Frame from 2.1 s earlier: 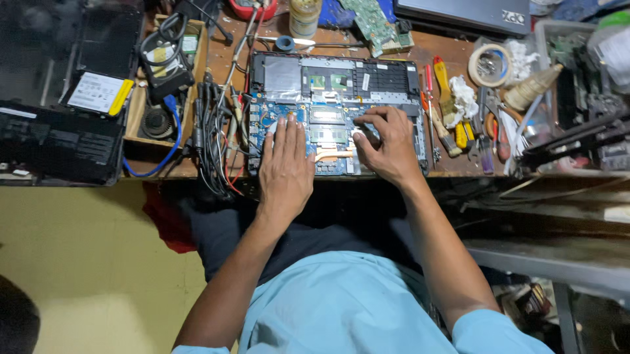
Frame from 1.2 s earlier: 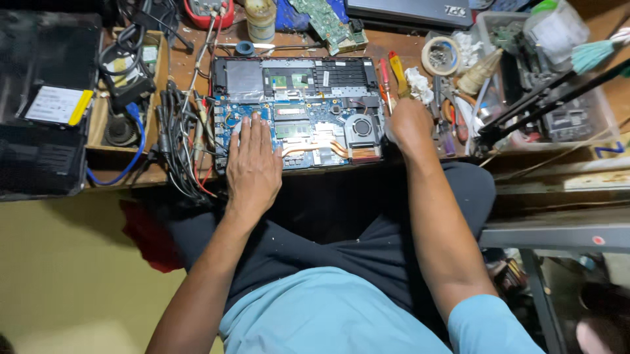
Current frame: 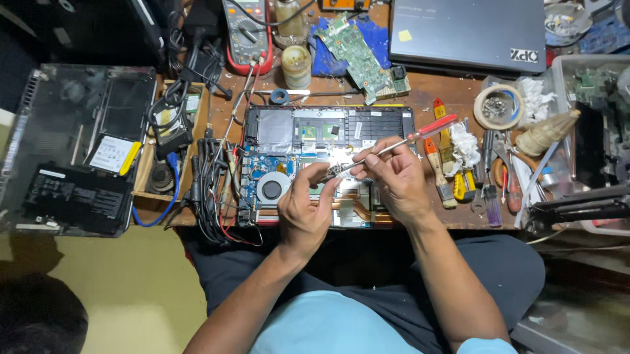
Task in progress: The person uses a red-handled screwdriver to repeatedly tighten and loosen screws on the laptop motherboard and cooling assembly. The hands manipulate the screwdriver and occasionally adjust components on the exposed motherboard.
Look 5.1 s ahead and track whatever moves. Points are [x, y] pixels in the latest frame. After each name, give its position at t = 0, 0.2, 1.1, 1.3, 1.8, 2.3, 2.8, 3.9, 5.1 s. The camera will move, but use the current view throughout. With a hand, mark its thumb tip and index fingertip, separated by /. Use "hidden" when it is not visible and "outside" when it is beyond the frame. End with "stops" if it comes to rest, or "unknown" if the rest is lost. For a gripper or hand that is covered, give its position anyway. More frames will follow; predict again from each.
red-handled screwdriver: [408, 139] [418, 155] [445, 169] [441, 174] [387, 169] [369, 174] [365, 162] [338, 163] [338, 168]
cluster of small black screws: [337, 169] [344, 176] [354, 176] [351, 179] [338, 193] [331, 194] hidden hidden hidden
left hand: [339, 181]/[327, 163] [341, 183]/[334, 175] [331, 178]/[337, 181] [327, 180]/[334, 182] [319, 204]/[312, 185] [326, 211]/[316, 189] [347, 190]/[339, 184] [344, 179]/[350, 169] [334, 173]/[351, 174]
right hand: [370, 157]/[375, 152] [375, 168]/[381, 163] [392, 171]/[399, 170] [386, 174]/[396, 174] [351, 182]/[355, 180] [342, 188]/[342, 185] [350, 185]/[362, 194] [337, 163]/[339, 148] [320, 170]/[335, 153]

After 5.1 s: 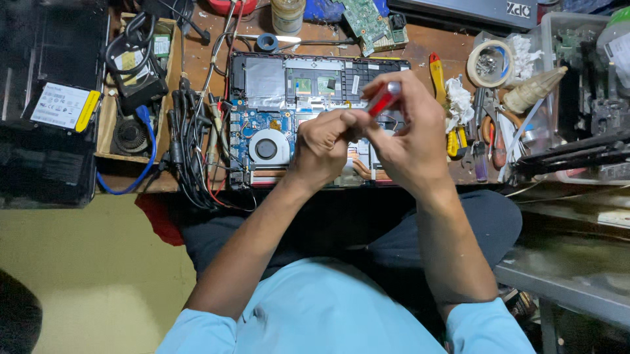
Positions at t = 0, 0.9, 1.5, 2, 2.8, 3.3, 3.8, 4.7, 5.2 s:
red-handled screwdriver: [378, 105] [407, 100] [450, 134] [455, 147] [431, 168] [463, 161] [449, 149] [398, 150] [411, 142]
cluster of small black screws: hidden [347, 141] [364, 156] [362, 157] [353, 157] [360, 157] [374, 164] hidden hidden
left hand: [349, 121]/[367, 122] [366, 152]/[356, 112] [358, 167]/[356, 153] [353, 158]/[353, 157] [335, 152]/[344, 153] [327, 147]/[336, 155] [332, 154]/[338, 139] [372, 181]/[371, 156] [356, 172]/[378, 168]
right hand: [348, 112]/[367, 91] [398, 97]/[414, 80] [403, 143]/[410, 139] [397, 146]/[407, 148] [380, 155]/[386, 160] [404, 148]/[414, 155] [396, 151]/[403, 154] [370, 161]/[376, 162] [410, 151]/[404, 122]

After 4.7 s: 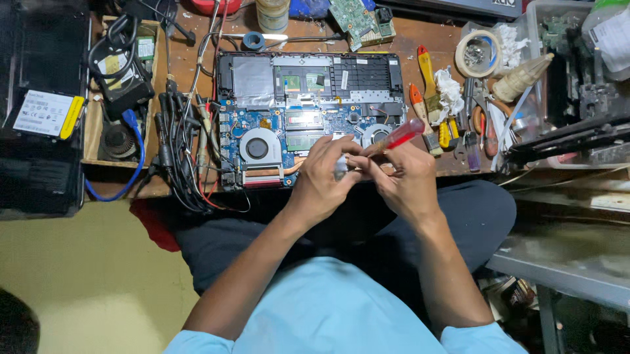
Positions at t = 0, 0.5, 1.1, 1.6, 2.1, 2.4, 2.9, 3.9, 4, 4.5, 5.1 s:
red-handled screwdriver: [386, 144] [396, 134] [404, 131] [388, 130] [391, 127] [394, 134] [384, 135] [441, 121] [450, 116] [454, 137] [470, 145]
cluster of small black screws: hidden hidden hidden hidden hidden hidden hidden [360, 158] [361, 155] [366, 154] [370, 147]
left hand: [362, 176]/[360, 151] [346, 168]/[368, 163] [360, 163]/[388, 145] [360, 157]/[371, 164] [356, 156]/[367, 159] [366, 159]/[378, 142] [350, 161]/[372, 163] [356, 169]/[367, 149] [356, 166]/[368, 144] [362, 162]/[360, 146] [331, 136]/[338, 137]
right hand: [359, 156]/[365, 156] [396, 143]/[389, 115] [395, 135]/[389, 109] [393, 137]/[382, 104] [382, 143]/[384, 94] [375, 141]/[406, 128] [378, 141]/[385, 128] [447, 113]/[455, 106] [447, 116]/[446, 107] [400, 140]/[406, 140] [414, 138]/[420, 142]

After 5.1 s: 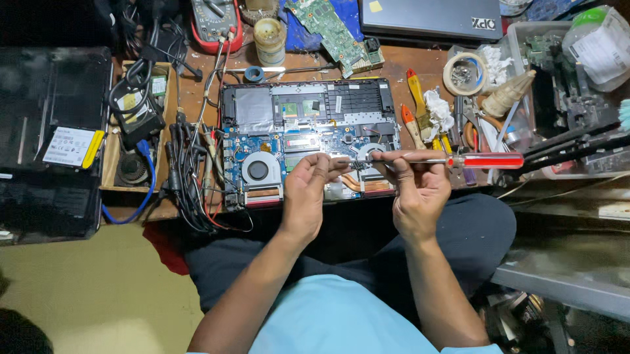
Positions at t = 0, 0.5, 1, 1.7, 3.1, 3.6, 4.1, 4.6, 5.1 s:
red-handled screwdriver: [451, 160] [441, 166] [438, 158] [413, 141] [403, 118] [380, 112] [387, 105] [384, 103] [389, 106]
cluster of small black screws: [358, 165] [349, 168] [353, 163] [351, 161] [355, 147] hidden hidden hidden hidden
left hand: [324, 157]/[331, 158] [326, 161]/[334, 161] [310, 161]/[309, 145] [295, 172]/[300, 159] [323, 170]/[328, 159] [358, 136]/[366, 140] [365, 130]/[373, 131] [360, 125]/[378, 127] [371, 143]/[372, 124]
right hand: [399, 156]/[404, 159] [387, 159]/[393, 164] [383, 154]/[389, 156] [368, 147]/[369, 151] [366, 130]/[370, 131] [358, 125]/[371, 116] [358, 102]/[392, 102] [357, 103]/[376, 98] [376, 103]/[380, 93]

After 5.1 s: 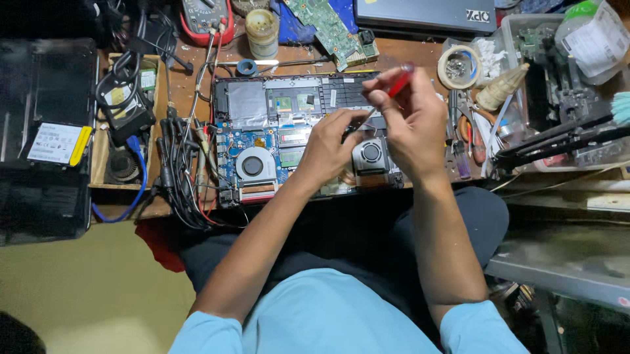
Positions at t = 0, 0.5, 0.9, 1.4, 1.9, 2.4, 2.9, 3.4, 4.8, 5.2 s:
red-handled screwdriver: [388, 95] [428, 133] [438, 143] [441, 146] [441, 148] [450, 153] [443, 153] [373, 117] [251, 104] [260, 107]
cluster of small black screws: hidden [345, 151] [353, 157] [354, 159] [347, 155] [354, 148] [347, 149] [295, 142] hidden hidden
left hand: [369, 134]/[370, 115] [348, 156]/[340, 139] [345, 160]/[343, 153] [344, 161]/[345, 156] [334, 153]/[341, 149] [331, 148]/[338, 146] [326, 151]/[333, 149] [252, 159]/[255, 139] [263, 137]/[277, 137] [273, 123]/[274, 115]
right hand: [375, 93]/[379, 82] [383, 140]/[383, 135] [381, 148]/[384, 148] [380, 151]/[384, 152] [383, 149]/[384, 150] [394, 145]/[395, 149] [385, 145]/[386, 148] [319, 130]/[319, 130] [247, 121]/[240, 73] [245, 112]/[262, 97]

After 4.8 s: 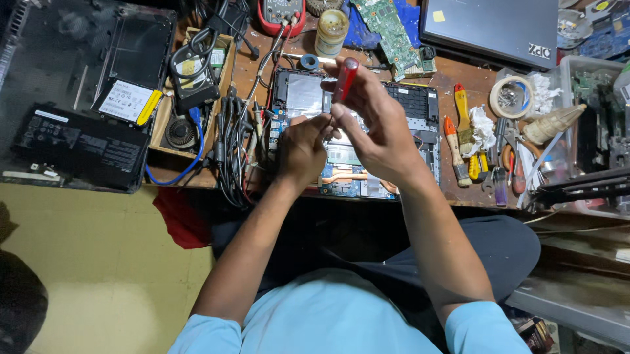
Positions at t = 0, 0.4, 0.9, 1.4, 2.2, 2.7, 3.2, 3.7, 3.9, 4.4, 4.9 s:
red-handled screwdriver: [340, 93] [342, 98] [345, 96] [427, 123] [439, 163] [459, 160] [442, 155] [369, 142] [338, 138] [302, 141] [278, 131]
cluster of small black screws: hidden hidden hidden [347, 146] [370, 160] [362, 149] [347, 149] [305, 165] hidden hidden hidden
left hand: [320, 129]/[336, 131] [337, 117]/[341, 110] [336, 115]/[339, 114] [345, 151]/[345, 138] [362, 154]/[367, 150] [332, 145]/[341, 149] [325, 147]/[334, 152] [253, 152]/[264, 142] [255, 156]/[267, 146] [276, 166]/[282, 149] [271, 173]/[289, 146]
right hand: [334, 109]/[335, 63] [327, 101]/[346, 90] [341, 107]/[341, 88] [413, 119]/[412, 109] [382, 156]/[386, 155] [399, 148]/[401, 150] [381, 148]/[384, 148] [322, 156]/[321, 155] [301, 156]/[302, 154] [290, 162]/[291, 159] [277, 145]/[258, 104]

